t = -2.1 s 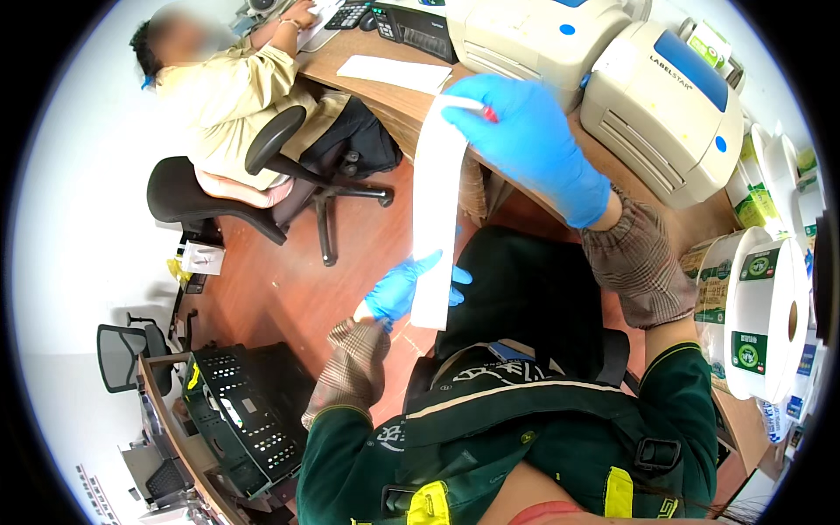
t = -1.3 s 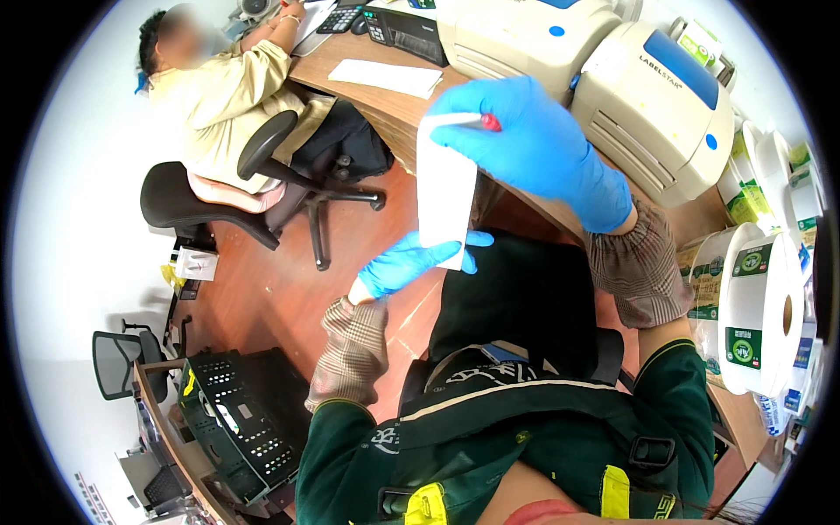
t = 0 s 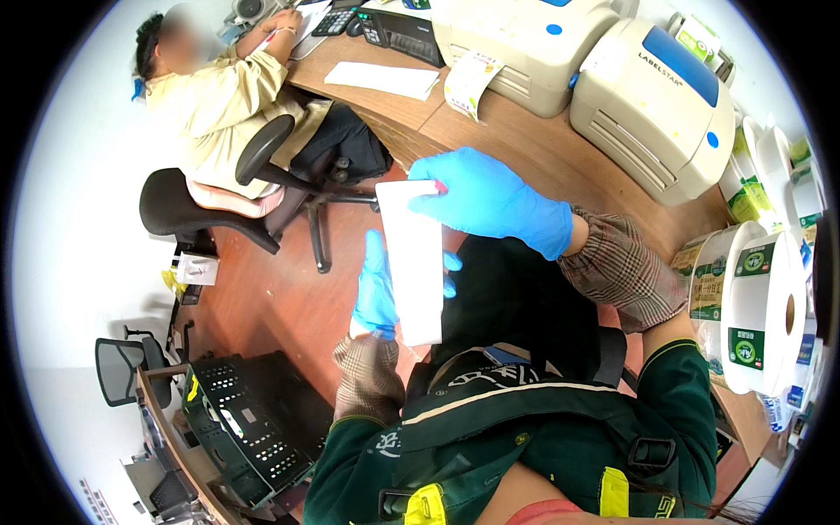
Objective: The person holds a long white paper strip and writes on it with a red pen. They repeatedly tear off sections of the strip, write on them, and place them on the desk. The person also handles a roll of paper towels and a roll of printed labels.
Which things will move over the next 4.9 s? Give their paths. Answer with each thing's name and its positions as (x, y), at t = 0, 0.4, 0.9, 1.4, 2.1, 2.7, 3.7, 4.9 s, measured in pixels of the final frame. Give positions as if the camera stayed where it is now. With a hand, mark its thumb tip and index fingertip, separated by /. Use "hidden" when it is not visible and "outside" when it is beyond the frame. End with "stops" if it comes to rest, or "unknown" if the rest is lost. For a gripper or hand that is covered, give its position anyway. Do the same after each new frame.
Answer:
long white label strip: (415, 260) (386, 216) (349, 41) (255, 72) stops
red pen: (441, 189) (532, 187) (515, 189) (515, 193) (500, 238) (505, 241) (492, 127) (444, 301)
long printed label strip with white back: (470, 81) (470, 81) (470, 81) (470, 81) (436, 156) (444, 152) (387, 197) (360, 193)
left hand: (392, 240)/(439, 226) (387, 234)/(385, 217) (350, 40)/(353, 49) (351, 118)/(377, 114) (398, 188)/(400, 171) (407, 194)/(407, 174) (278, 243)/(272, 214) (355, 114)/(360, 124)
right hand: (416, 209)/(418, 185) (417, 167)/(429, 143) (438, 207)/(444, 208) (451, 225)/(452, 223) (421, 294)/(425, 286) (420, 308)/(429, 298) (475, 132)/(494, 126) (398, 239)/(394, 246)

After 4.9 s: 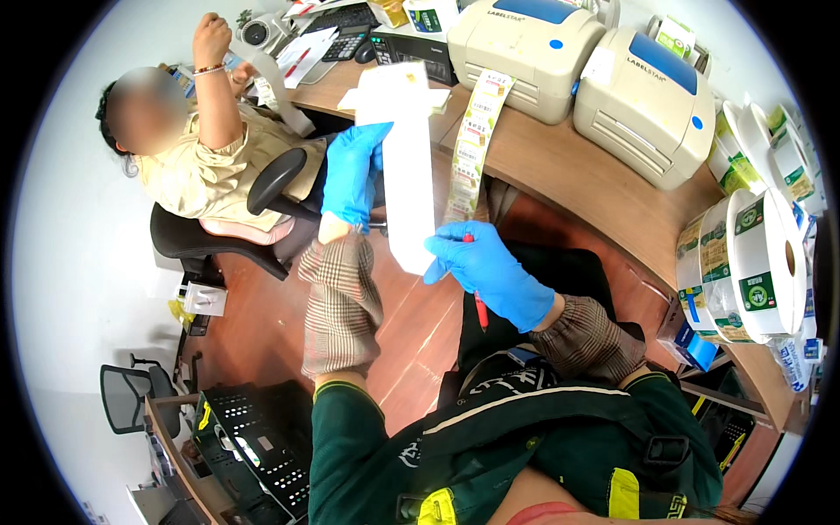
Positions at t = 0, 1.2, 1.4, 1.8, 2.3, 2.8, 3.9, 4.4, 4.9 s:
red pen: (478, 297) (586, 288) (544, 266) (578, 231) (535, 276) (507, 282) (495, 236) (506, 233) (521, 148)
long printed label strip with white back: (409, 184) (504, 263) (468, 266) (429, 219) (397, 242) (380, 247) (432, 276) (450, 274) (447, 234)
left hand: (382, 126)/(387, 135) (443, 302)/(444, 287) (499, 286)/(489, 235) (448, 215)/(465, 197) (383, 207)/(409, 186) (338, 205)/(360, 178) (424, 241)/(460, 230) (447, 247)/(453, 235) (465, 241)/(469, 213)
right hand: (431, 240)/(425, 248) (546, 288)/(524, 260) (494, 269)/(474, 251) (528, 229)/(512, 206) (500, 269)/(493, 244) (478, 291)/(472, 290) (470, 219)/(450, 196) (459, 242)/(454, 226) (465, 166)/(465, 163)

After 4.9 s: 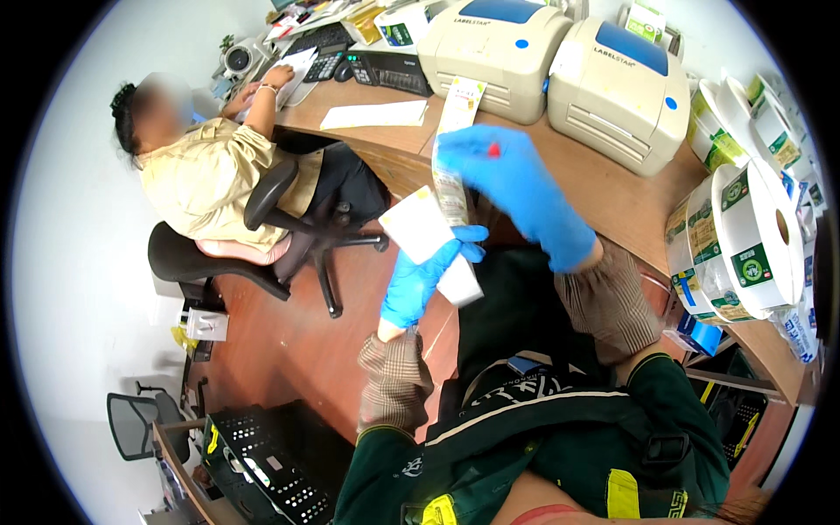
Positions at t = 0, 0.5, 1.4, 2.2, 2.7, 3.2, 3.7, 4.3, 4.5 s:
red pen: (495, 151) (381, 66) (488, 262) (479, 172) (566, 286) (491, 208) (507, 238) (707, 239) (679, 255)
long printed label strip with white back: (433, 243) (397, 256) (429, 275) (446, 237) (400, 286) (426, 251) (456, 293) (540, 168) (547, 185)
left hand: (449, 246)/(452, 219) (385, 235)/(403, 222) (409, 257)/(385, 205) (397, 238)/(399, 217) (345, 241)/(352, 214) (402, 247)/(452, 240) (455, 263)/(482, 248) (550, 179)/(568, 135) (596, 217)/(607, 172)
right hand: (442, 174)/(443, 171) (362, 76)/(383, 78) (415, 251)/(422, 258) (443, 185)/(436, 175) (509, 346)/(510, 340) (446, 241)/(431, 230) (478, 246)/(461, 231) (753, 191)/(712, 156) (739, 200)/(698, 189)

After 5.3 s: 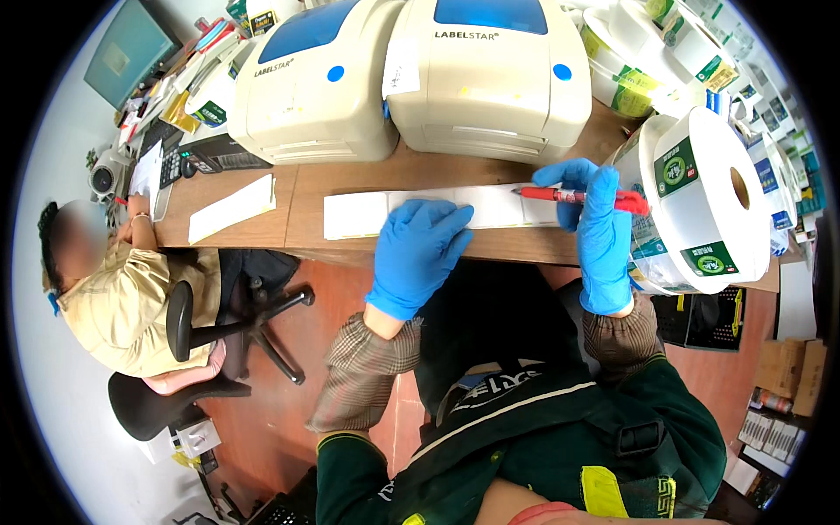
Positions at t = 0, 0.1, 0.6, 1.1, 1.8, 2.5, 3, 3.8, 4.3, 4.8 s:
red pen: (580, 197) (544, 180) (540, 195) (545, 196) (545, 197) (554, 194) (549, 197) (554, 195) stops
right hand: (570, 166)/(542, 173) (538, 162)/(511, 172) (493, 195)/(490, 190) (495, 200)/(496, 198) (495, 199)/(501, 202) (505, 197)/(507, 198) (502, 194)/(506, 198) (508, 191)/(511, 193) (510, 192)/(514, 197) (509, 197)/(514, 202)

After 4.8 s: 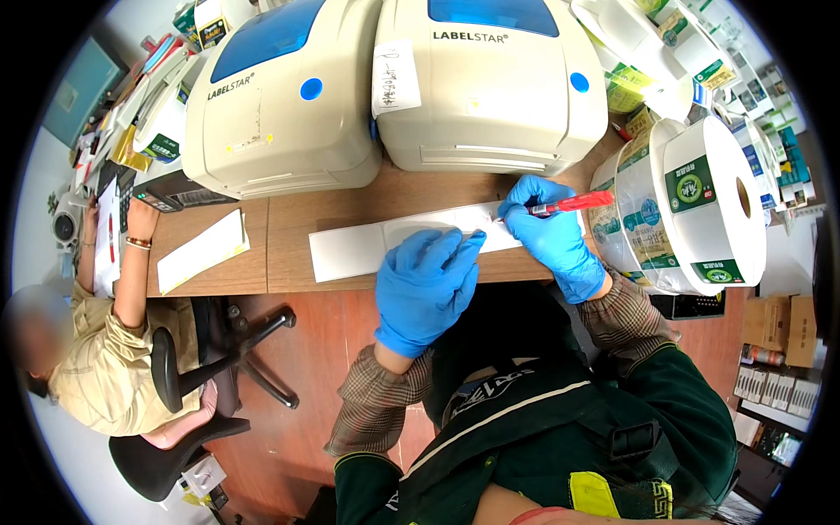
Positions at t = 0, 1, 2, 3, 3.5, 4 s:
red pen: (558, 206) (569, 217) (584, 231) (575, 222) stops
left hand: (465, 264)/(478, 237) (495, 274)/(505, 237) (415, 322)/(400, 299) (228, 264)/(197, 257) (206, 277)/(217, 270) (256, 262)/(239, 250)
right hand: (507, 210)/(512, 215) (521, 208)/(526, 212) (539, 199)/(524, 182) (529, 198)/(514, 185) stops

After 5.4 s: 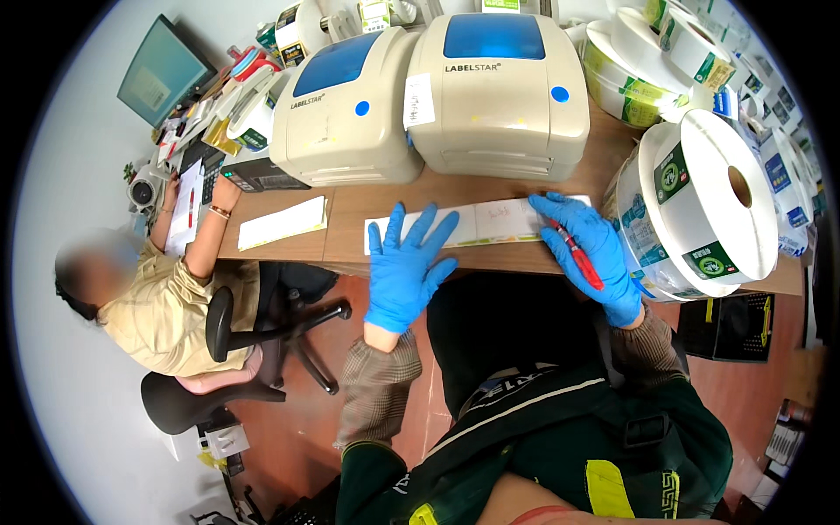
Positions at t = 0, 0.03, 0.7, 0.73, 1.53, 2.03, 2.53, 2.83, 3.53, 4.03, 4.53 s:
red pen: (577, 255) (575, 258) (569, 264) (569, 267) (578, 259) (597, 239) (617, 226) (625, 228) (619, 230) (597, 245) (563, 249)
long printed label strip with white back: (478, 223) (478, 224) (460, 224) (453, 224) stops
left hand: (450, 257)/(451, 216) (452, 259)/(451, 217) (412, 271)/(429, 232) (412, 272)/(427, 233) (411, 238)/(405, 207) (408, 224)/(386, 197) (422, 216)/(402, 190) (427, 215)/(408, 188) (418, 213)/(403, 190) (400, 224)/(388, 200) (399, 227)/(383, 193)
right hand: (546, 232)/(538, 200) (546, 236)/(539, 202) (550, 241)/(542, 205) (549, 242)/(540, 206) (561, 235)/(555, 199) (577, 210)/(578, 180) (594, 199)/(600, 173) (601, 198)/(607, 174) (602, 199)/(610, 171) (596, 206)/(599, 179) (569, 219)/(561, 187)

